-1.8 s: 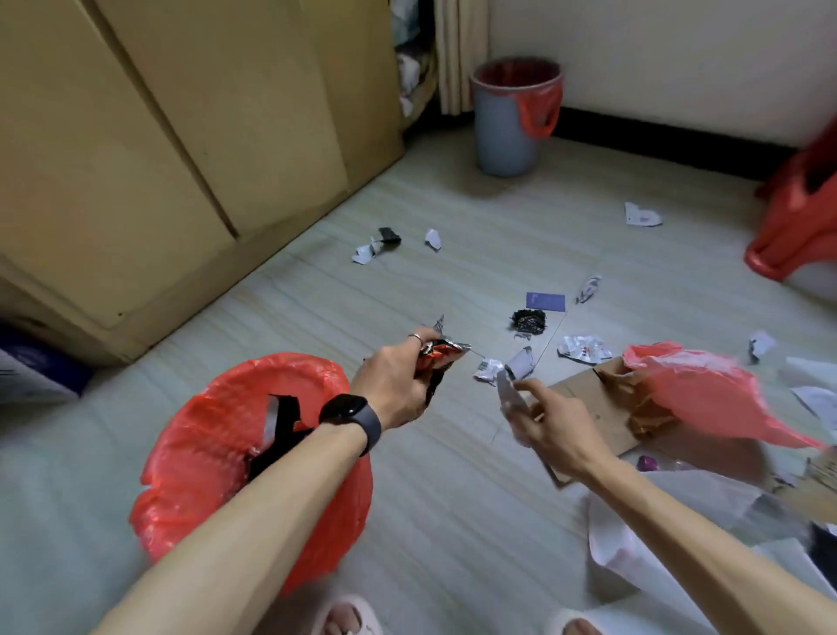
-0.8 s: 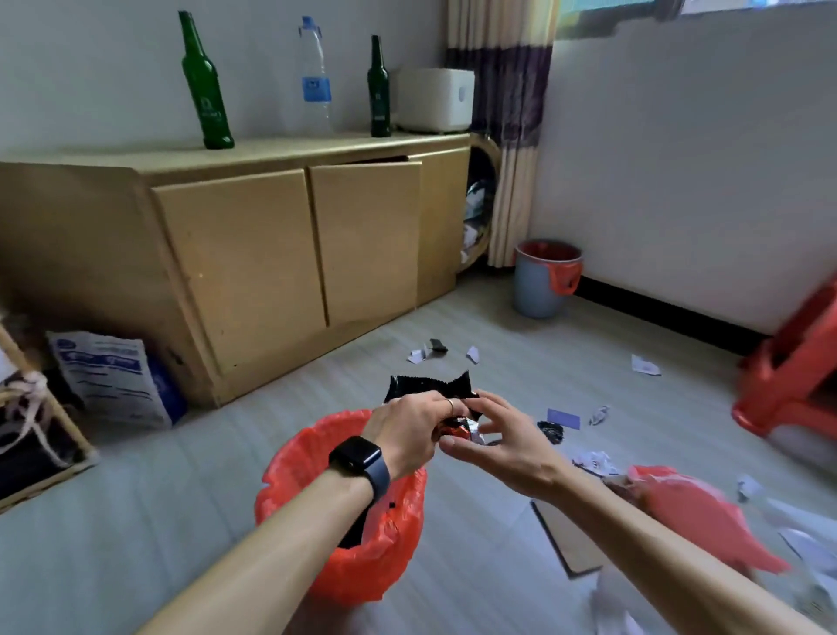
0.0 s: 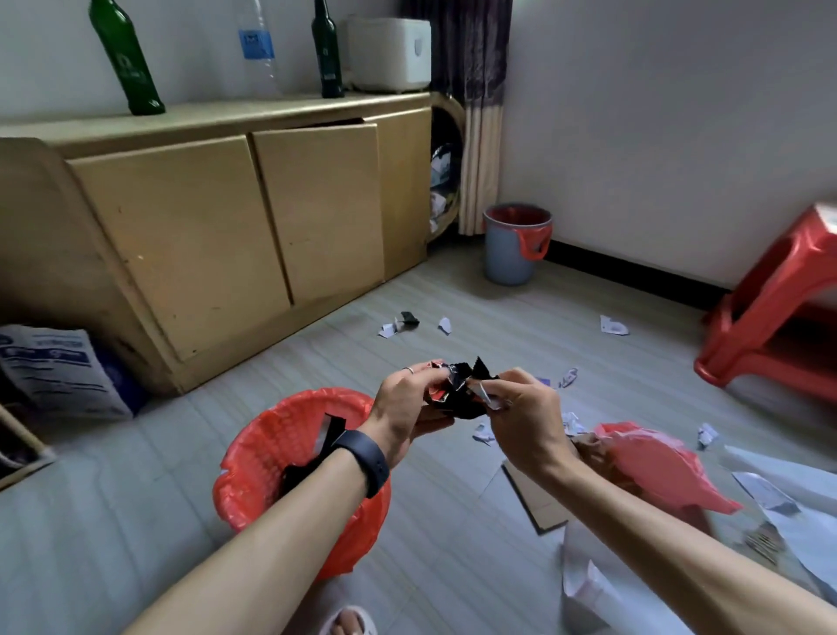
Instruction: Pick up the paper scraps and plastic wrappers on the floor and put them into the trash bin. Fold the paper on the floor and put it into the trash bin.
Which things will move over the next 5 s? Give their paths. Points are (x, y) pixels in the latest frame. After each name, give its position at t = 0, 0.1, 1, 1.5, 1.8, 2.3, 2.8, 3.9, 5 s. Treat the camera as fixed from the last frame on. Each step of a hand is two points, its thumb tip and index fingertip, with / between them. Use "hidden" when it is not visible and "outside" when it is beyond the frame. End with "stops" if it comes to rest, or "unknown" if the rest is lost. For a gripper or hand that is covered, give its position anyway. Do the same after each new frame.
black and orange snack wrapper: (456, 390) (455, 389) (429, 400) (422, 396) (386, 404) (314, 386) (326, 481) hidden hidden
white paper sheet with red print: (615, 583) (615, 583) (615, 583) (615, 583) (615, 583) (615, 583) (615, 583) (615, 583) (640, 575)
left hand: (449, 374)/(458, 371) (462, 375)/(456, 369) (405, 387)/(410, 375) (441, 416)/(431, 377) (382, 405)/(393, 387) (299, 401)/(315, 377) (350, 516)/(352, 483) (341, 428)/(344, 405) (618, 612)/(615, 559)
right hand: (485, 397)/(470, 386) (471, 402)/(457, 391) (450, 392)/(451, 386) (432, 376)/(433, 389) (397, 400)/(397, 411) (356, 438)/(371, 398) (372, 448)/(373, 408) (413, 429)/(432, 404) outside

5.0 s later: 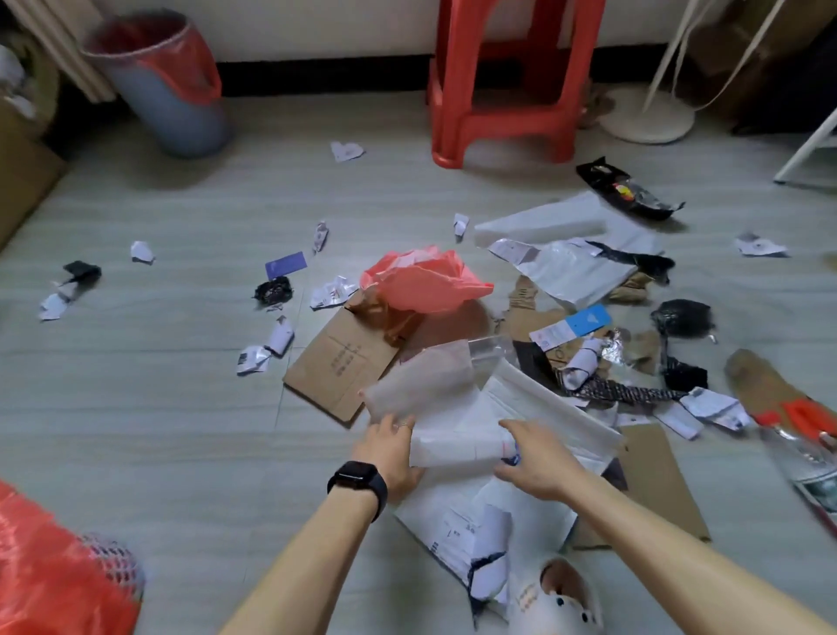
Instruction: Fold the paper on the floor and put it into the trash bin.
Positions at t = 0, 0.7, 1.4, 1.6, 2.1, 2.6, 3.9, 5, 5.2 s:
white paper sheet with red print: (438, 406) (410, 400) outside hidden outside (279, 402) (308, 546) (291, 562) (278, 531)
curled white label with black edge: (489, 556) (484, 558) outside outside hidden hidden hidden hidden hidden
left hand: (424, 465)/(410, 413) (381, 415)/(375, 415) unknown
right hand: (494, 467)/(502, 419) (474, 543)/(491, 515) outside outside outside/(26, 118) (377, 342)/(384, 345) (371, 373)/(402, 377) (377, 354)/(378, 342) (388, 339)/(386, 332)

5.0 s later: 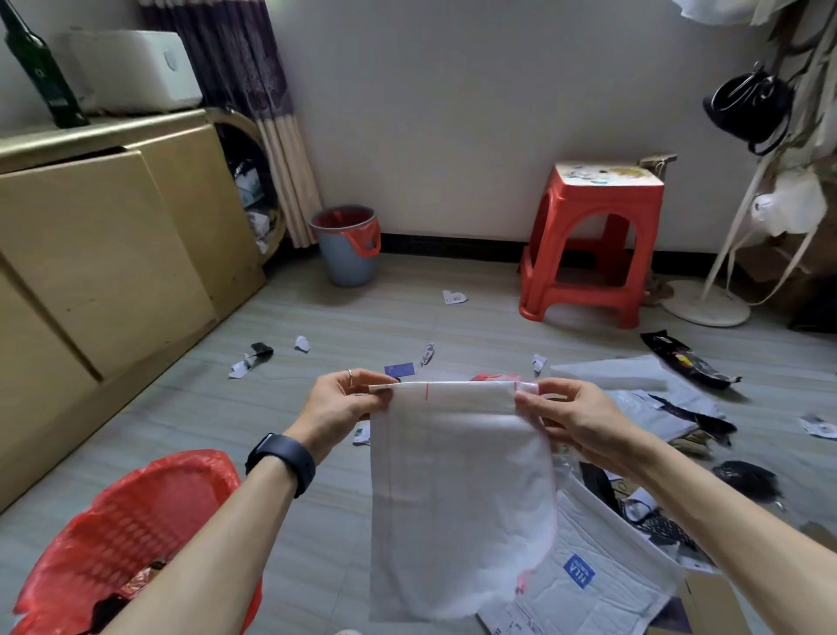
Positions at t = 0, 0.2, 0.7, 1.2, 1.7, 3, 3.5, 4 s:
white paper sheet with red print: (460, 491) (453, 477) (446, 467) (460, 418) (455, 436) (447, 421) (435, 416) (427, 415)
left hand: (392, 398)/(396, 385) (387, 399)/(399, 390) (391, 397)/(384, 371) (380, 396)/(393, 389) (388, 403)/(387, 393) (385, 401)/(383, 396) (373, 401)/(370, 393) (371, 410)/(359, 398)
right hand: (514, 397)/(511, 395) (517, 394)/(515, 391) (513, 407)/(509, 387) (526, 403)/(512, 394) (514, 419)/(501, 395) (513, 413)/(508, 404) (503, 421)/(490, 400) (489, 421)/(483, 412)

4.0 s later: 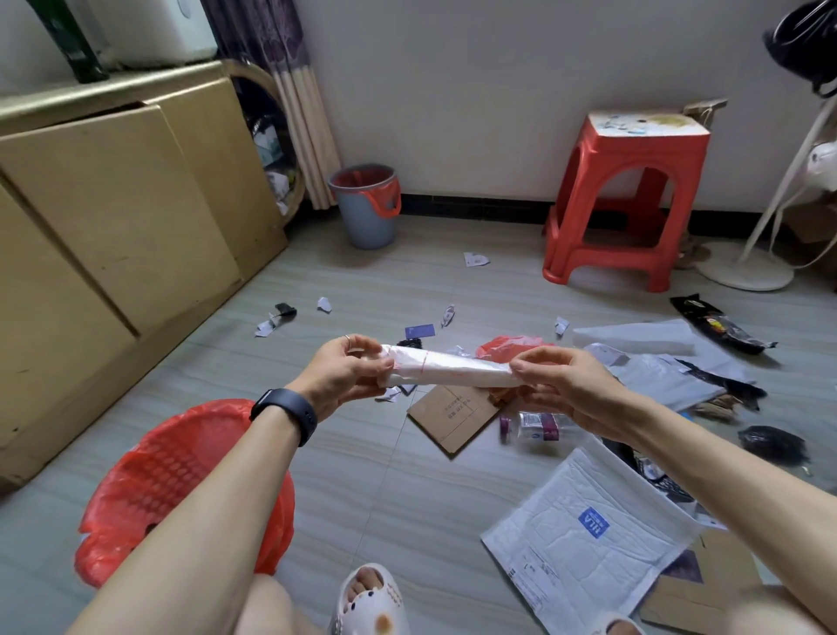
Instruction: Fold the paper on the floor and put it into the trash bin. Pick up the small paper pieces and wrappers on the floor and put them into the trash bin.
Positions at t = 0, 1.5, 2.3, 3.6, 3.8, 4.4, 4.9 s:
white paper sheet with red print: (450, 368) (247, 503) stops
crumpled white printed scrap: (388, 394) (388, 394) (388, 394) (388, 394) (394, 391) (384, 368) (386, 347)
crumpled black wrapper: (409, 346) (409, 346) (409, 346) (409, 346) (409, 346) (406, 347) (401, 361)
trash basket with red liner: (183, 498) (234, 505) (210, 521) (197, 486) stops
left hand: (394, 361)/(383, 350) (145, 547)/(98, 514) (207, 437)/(204, 405) (372, 362)/(376, 351) (388, 386)/(390, 374) (383, 360)/(379, 359) (383, 339)/(381, 342)
right hand: (513, 374)/(507, 366) (259, 462)/(268, 453) (327, 426)/(319, 403) (410, 361)/(408, 353) (409, 377)/(400, 366) (405, 358)/(410, 357) (412, 363)/(410, 360)

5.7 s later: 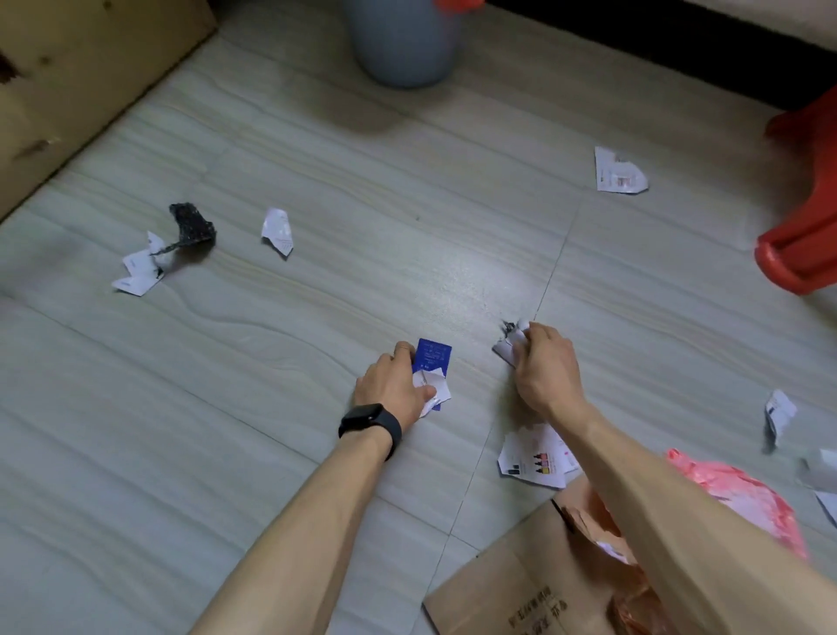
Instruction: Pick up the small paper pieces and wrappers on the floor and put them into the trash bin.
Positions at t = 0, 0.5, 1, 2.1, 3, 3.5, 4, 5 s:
crumpled white printed scrap: (433, 388) (226, 331) (207, 285) (184, 485) hidden hidden hidden hidden
folded grey-white paper scrap: (510, 346) (365, 319) (260, 253) (411, 435) hidden hidden hidden hidden
purple card: (432, 363) (235, 316) (227, 275) (202, 446) hidden hidden hidden hidden
black patterned plastic scrap: (192, 227) (192, 227) (190, 233) (320, 338) (320, 338) (320, 338) (320, 338) (370, 417)
white and silver printed sachet: (538, 456) (538, 456) (538, 456) (538, 456) (538, 456) (538, 456) (538, 456) (510, 471)
left hand: (428, 386)/(413, 361) (217, 328)/(211, 322) (196, 284)/(199, 276) (186, 484)/(188, 477) outside outside (153, 407)/(151, 334) (379, 425)/(382, 408)
right hand: (521, 345)/(525, 346) (370, 317)/(364, 301) (259, 250)/(274, 256) (408, 430)/(417, 432) outside outside (415, 477)/(422, 449) (518, 473)/(526, 491)

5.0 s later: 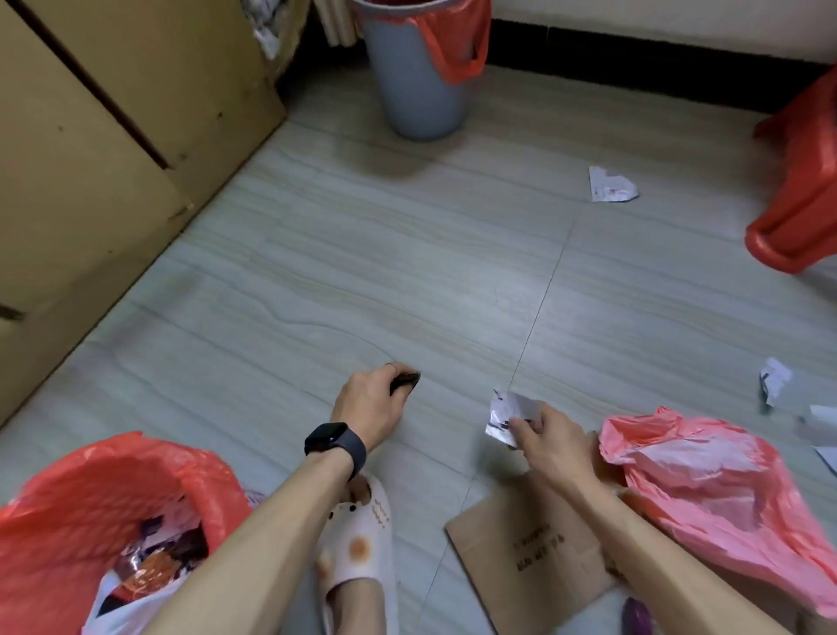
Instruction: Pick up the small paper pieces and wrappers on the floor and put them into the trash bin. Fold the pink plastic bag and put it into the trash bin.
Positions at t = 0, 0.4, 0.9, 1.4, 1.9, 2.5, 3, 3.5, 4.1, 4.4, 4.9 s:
black patterned plastic scrap: (404, 381) (115, 470) (52, 627) outside hidden hidden hidden hidden hidden hidden hidden
white and silver printed sachet: (513, 416) (393, 457) (95, 613) (170, 608) hidden hidden hidden hidden hidden hidden hidden
pink plastic bag: (719, 491) (719, 491) (719, 491) (719, 491) (719, 491) (724, 506) (805, 601) outside outside outside outside
crumpled brown packing tape: hidden hidden hidden hidden (600, 495) (600, 495) (582, 512) (592, 560) (429, 527) (191, 607) hidden
flat brown cardboard piece: (534, 550) (534, 550) (534, 550) (534, 550) (534, 550) (530, 550) (501, 595) (485, 603) (495, 607) stops
trash basket with red liner: (118, 543) (118, 543) (118, 543) (207, 626) (244, 585) stops
left hand: (410, 381)/(412, 371) (118, 479)/(121, 456) outside (51, 574)/(31, 537) (596, 607)/(596, 580) outside/(577, 590) outside/(663, 606) outside/(612, 632) outside/(431, 603) outside unknown
right hand: (520, 418)/(527, 432) (387, 448)/(395, 463) (69, 609)/(130, 477) (240, 602)/(229, 525) outside (795, 633)/(816, 559) outside outside outside outside unknown

